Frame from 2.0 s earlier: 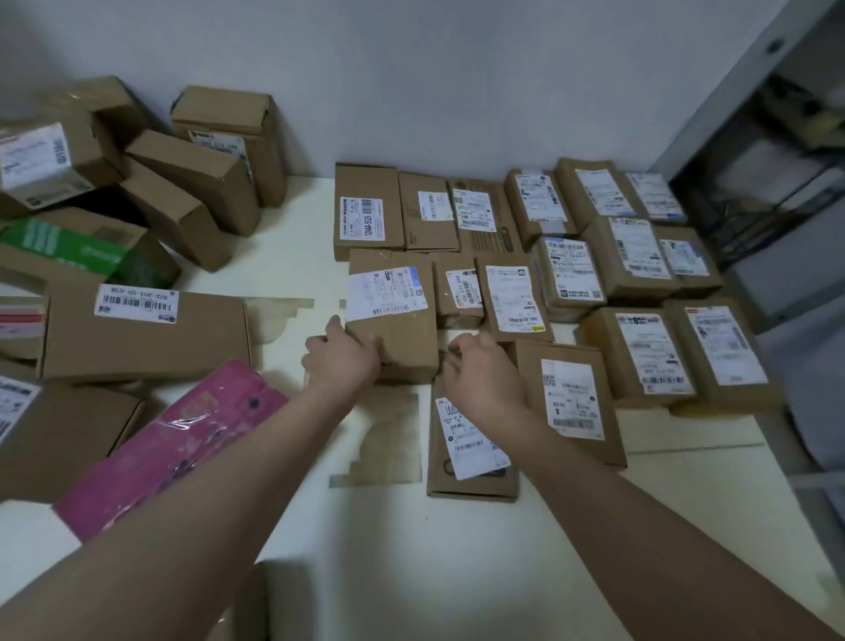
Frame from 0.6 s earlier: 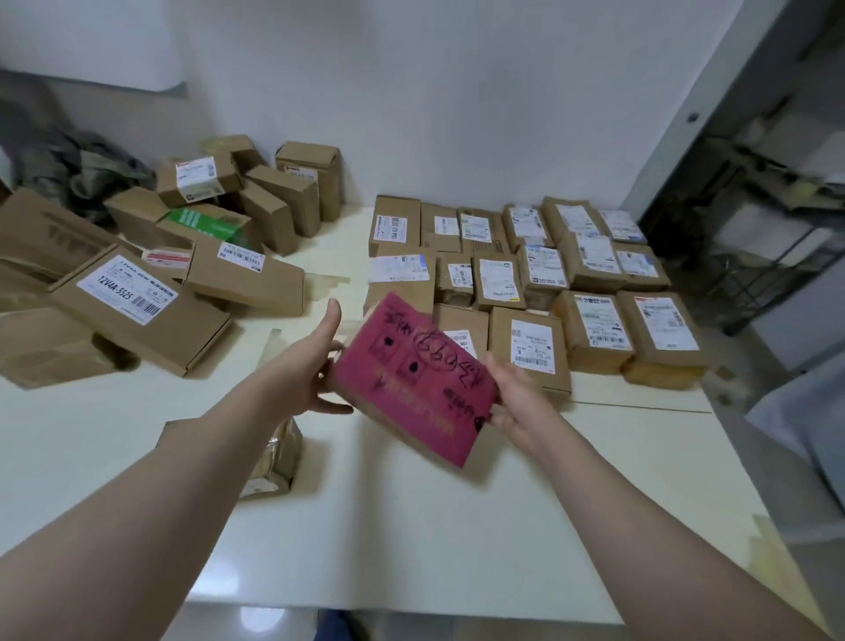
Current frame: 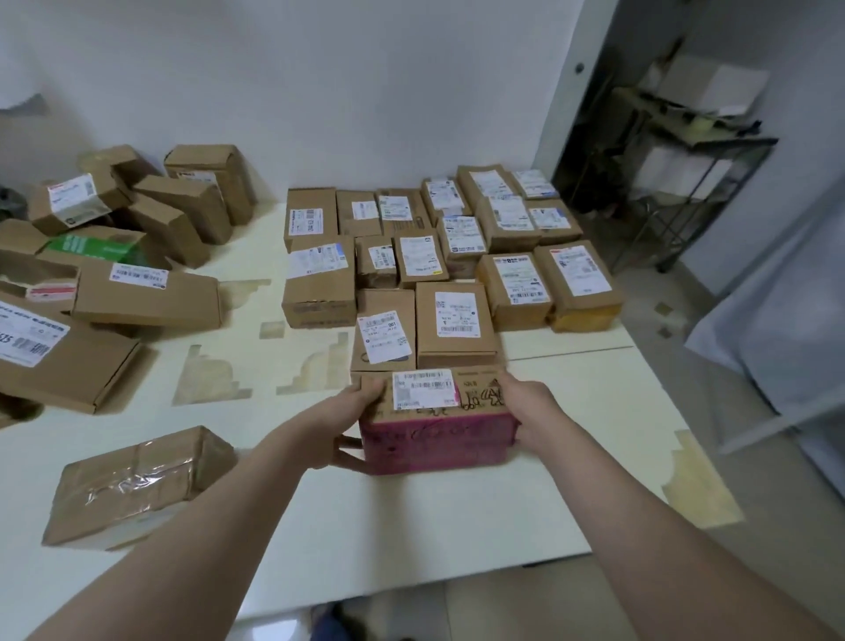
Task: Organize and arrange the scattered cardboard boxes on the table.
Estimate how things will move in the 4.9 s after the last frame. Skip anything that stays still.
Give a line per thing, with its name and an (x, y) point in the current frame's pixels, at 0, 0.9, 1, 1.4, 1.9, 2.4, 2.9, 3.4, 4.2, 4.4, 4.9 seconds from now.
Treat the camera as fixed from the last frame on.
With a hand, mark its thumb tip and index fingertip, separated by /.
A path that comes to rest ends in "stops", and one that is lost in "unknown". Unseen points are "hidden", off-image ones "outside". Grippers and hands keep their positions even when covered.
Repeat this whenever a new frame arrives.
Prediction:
pink-sided cardboard box: (436, 418) (584, 362) (570, 349) (566, 332) stops
tape-wrapped box with large white label: (136, 489) (136, 489) (136, 489) (136, 489) (151, 487) (237, 457) (425, 416) (401, 382) stops
long flat box with small label: (148, 295) (148, 295) (148, 295) (148, 295) (148, 295) (148, 295) (148, 295) (148, 295) (265, 321) (281, 378) (341, 415)
left hand: (384, 377)/(383, 392) (519, 380)/(497, 351) (488, 384)/(472, 352) (418, 384)/(404, 350) (113, 429)/(71, 449) (163, 400)/(204, 437) (392, 436)/(397, 425) (297, 333)/(297, 312) (173, 322)/(196, 298) (191, 345)/(212, 330) (199, 286)/(208, 264)
right hand: (490, 358)/(484, 386) (590, 350)/(668, 365) (581, 344)/(646, 339) (474, 388)/(477, 388) (231, 482)/(291, 396) (256, 428)/(342, 379) (448, 409)/(480, 411) (331, 344)/(347, 343) (226, 268)/(211, 298) (234, 362)/(242, 365) (239, 319)/(250, 335)

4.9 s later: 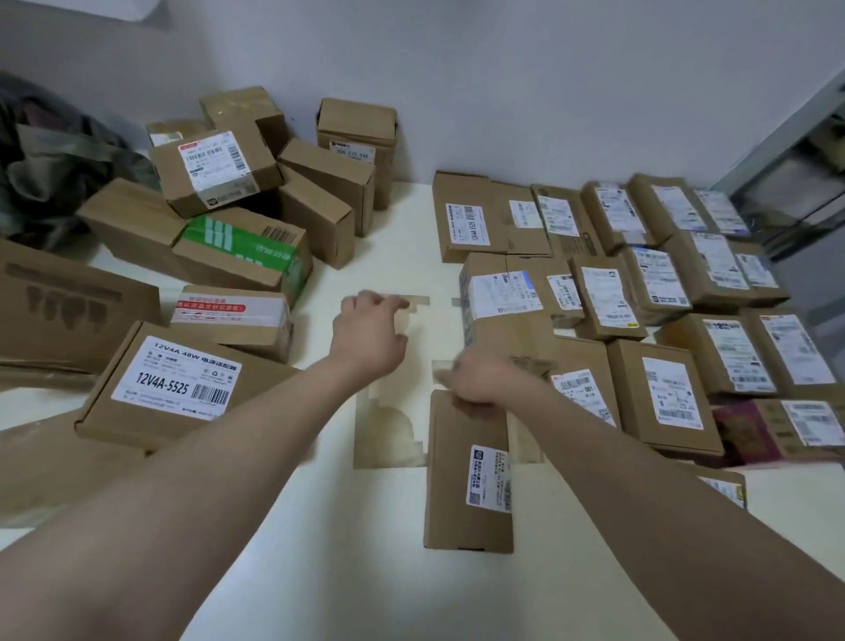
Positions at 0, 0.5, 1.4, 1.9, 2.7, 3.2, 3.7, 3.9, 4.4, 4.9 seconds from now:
thick mailer box with white label: (358, 145) (358, 145) (390, 189) (398, 178) stops
flat box with 010 shipping label: (330, 178) (356, 192) (355, 254) (388, 282) (393, 334) (407, 336) stops
small flat box with 12V4A label: (317, 215) (317, 215) (317, 215) (317, 215) (307, 227) (334, 216) (334, 195) stops
taped box marked 7780: (246, 114) (246, 114) (246, 114) (246, 114) (246, 114) (246, 114) (246, 114) (246, 114) (279, 139) (396, 213)
left hand: (399, 331)/(401, 297) (361, 142)/(327, 101) (370, 220)/(327, 164) (382, 251)/(363, 203) (307, 270)/(284, 225) (311, 223)/(291, 199) (340, 222)/(312, 198) (309, 170)/(282, 125) (274, 160)/(257, 111) (332, 229)/(346, 167)
right hand: (445, 381)/(458, 403) (393, 160)/(405, 136) (408, 207)/(398, 188) (391, 244)/(403, 235) (358, 306)/(392, 284) (387, 235)/(398, 212) (368, 228)/(374, 212) (361, 213)/(358, 200) (367, 194)/(360, 190) (430, 192)/(437, 209)

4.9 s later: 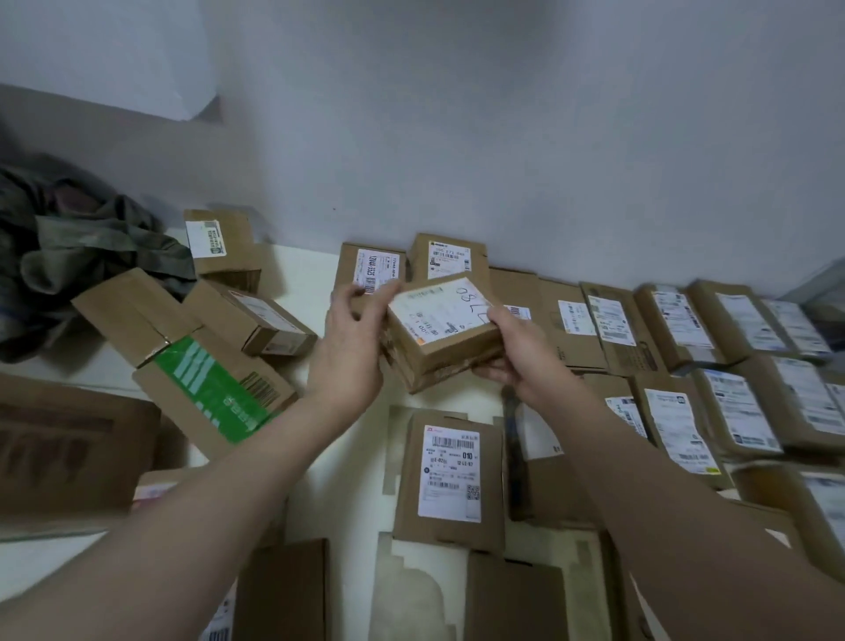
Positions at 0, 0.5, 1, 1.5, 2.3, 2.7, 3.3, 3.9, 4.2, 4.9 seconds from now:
taped box marked 7780: (442, 329) (465, 379) stops
small box with red-logo label: (251, 320) (251, 320) (177, 318) (290, 371) (350, 413) (364, 414) stops
small box with two labels: (222, 246) (222, 246) (222, 246) (222, 246) (216, 246) (301, 251) stops
box with green tape: (214, 390) (214, 390) (214, 390) (214, 390) (214, 390) (214, 390) (182, 439) (256, 360) (270, 377) (245, 403)
box with blue-edged label: (135, 315) (135, 315) (135, 315) (135, 315) (135, 315) (135, 315) (126, 304) (189, 338) (197, 340) (224, 308)
left hand: (367, 346)/(391, 283) (416, 382)/(415, 350) (162, 309)/(151, 266) (237, 316)/(254, 317) (260, 303)/(222, 240) (262, 296)/(265, 248) (195, 324)/(183, 301) (169, 325)/(138, 302) (173, 340)/(153, 308) (192, 334)/(179, 300)
right hand: (484, 311)/(487, 324) (497, 388)/(517, 370) (213, 353)/(263, 301) (349, 403)/(328, 353) (342, 362)/(340, 340) (299, 296)/(310, 263) (141, 438)/(218, 360) (286, 340)/(285, 343) (314, 360)/(327, 329) (265, 421)/(292, 378)

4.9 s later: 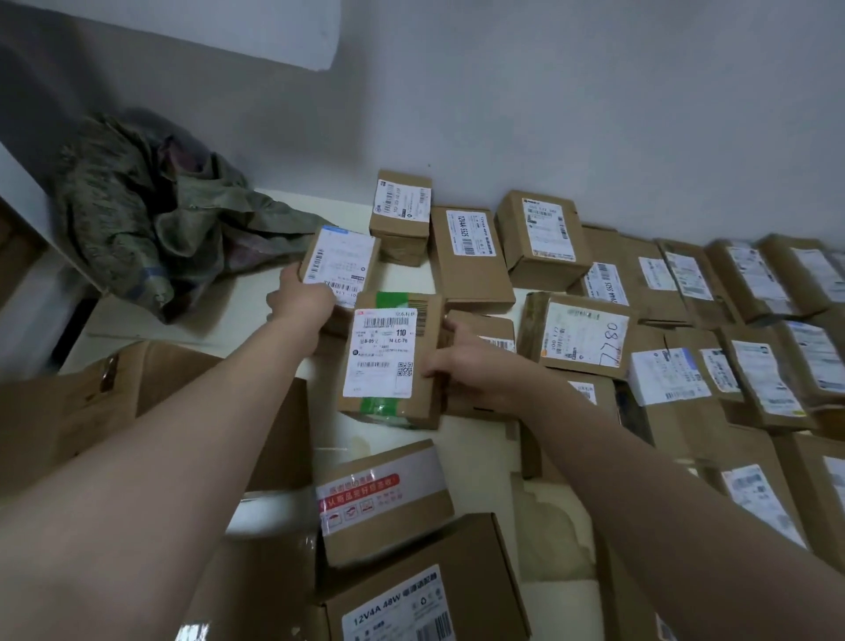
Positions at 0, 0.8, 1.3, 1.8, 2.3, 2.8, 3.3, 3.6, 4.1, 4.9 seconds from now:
box with green tape: (391, 358) (384, 404) (419, 384) stops
box with blue-edged label: (339, 268) (414, 277) stops
box with red and white tape: (384, 502) (384, 502) (384, 502) (395, 553) (485, 511) (497, 487) stops
large flat box labeled 12V4A-5525: (422, 585) (422, 585) (422, 585) (422, 585) (422, 585) (419, 606) (540, 573) (556, 574) (577, 591) (577, 591)
small box with clear tape: (257, 588) (257, 588) (257, 588) (257, 588) (257, 588) (257, 588) (257, 588) (257, 588) (207, 619) (339, 562)
left hand: (324, 294)/(300, 260) (401, 297)/(360, 289) (413, 351)/(340, 314) (362, 436)/(336, 406) (442, 541)/(425, 502) (398, 640)/(361, 592) outside/(491, 577) outside/(505, 570) (331, 604)/(250, 564) (222, 579)/(241, 610)
right hand: (422, 373)/(427, 334) (432, 349)/(442, 315) (459, 397)/(465, 378) (427, 603)/(426, 480) (520, 561)/(521, 527) outside/(519, 618) outside/(613, 603) outside/(640, 605) outside/(526, 613) (407, 589)/(385, 619)

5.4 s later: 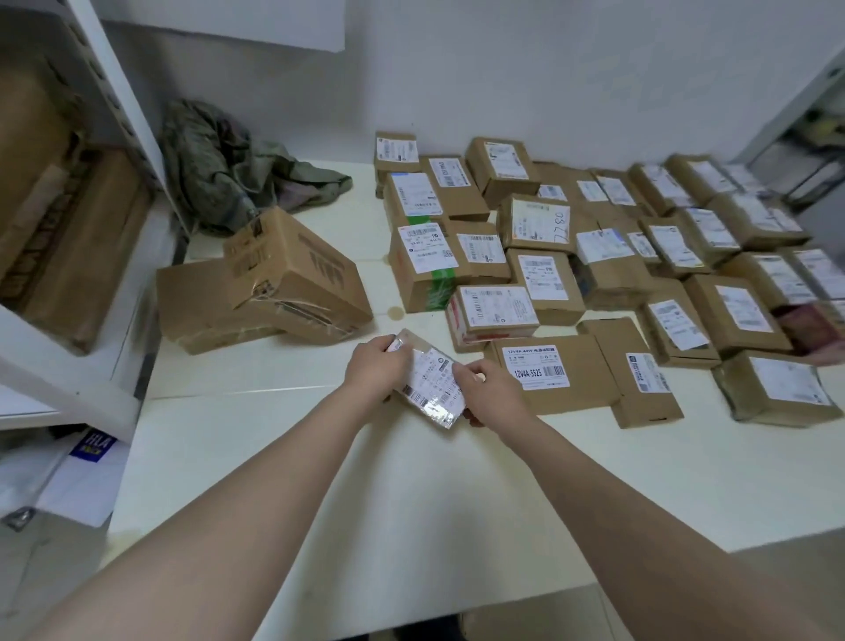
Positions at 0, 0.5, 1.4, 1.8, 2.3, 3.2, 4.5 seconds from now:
small box with clear tape: (429, 379) (471, 382) (472, 391) stops
large printed box with red-logo label: (298, 275) (298, 275) (378, 286) (364, 303) (369, 287) stops
plain brown taped box: (205, 304) (205, 304) (205, 304) (205, 304) (218, 292) (362, 401) (423, 395)
left hand: (413, 344)/(415, 343) (465, 352)/(438, 316) (345, 328)/(362, 233) (358, 333)/(344, 280) (262, 327)/(231, 242) (306, 374)/(329, 407) (403, 376)/(379, 372)
right hand: (453, 359)/(456, 373) (502, 368)/(520, 396) (413, 232)/(399, 265) (383, 319)/(399, 300) (393, 275)/(388, 265) (371, 347)/(373, 334) (432, 371)/(424, 344)

